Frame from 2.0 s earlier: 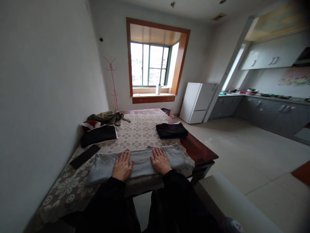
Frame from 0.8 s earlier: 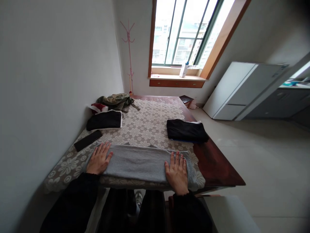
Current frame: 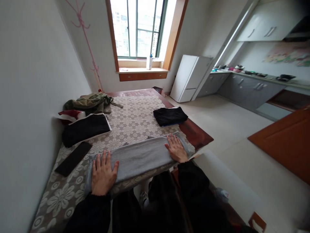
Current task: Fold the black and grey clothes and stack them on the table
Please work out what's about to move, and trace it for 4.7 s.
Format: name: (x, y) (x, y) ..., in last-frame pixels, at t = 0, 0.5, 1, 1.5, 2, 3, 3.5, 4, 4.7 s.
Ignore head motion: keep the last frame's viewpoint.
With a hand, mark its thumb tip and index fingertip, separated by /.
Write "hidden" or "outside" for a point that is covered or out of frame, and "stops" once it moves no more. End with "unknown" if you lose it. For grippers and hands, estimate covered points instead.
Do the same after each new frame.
left hand: (116, 164)/(108, 153) (116, 163)/(108, 153) (116, 163)/(109, 154) (115, 163)/(108, 154) (115, 163)/(109, 154) (140, 154)/(140, 145) stops
right hand: (166, 145)/(167, 136) (165, 145)/(167, 137) (165, 146)/(167, 137) (166, 146)/(167, 137) (165, 146)/(167, 137) (142, 153)/(140, 145) stops

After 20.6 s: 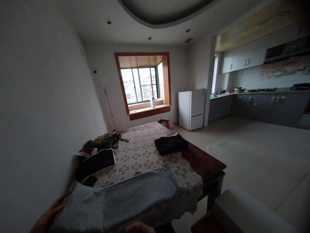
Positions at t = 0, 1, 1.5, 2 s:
grey garment: (127, 199) (136, 195) (140, 192) (141, 190)

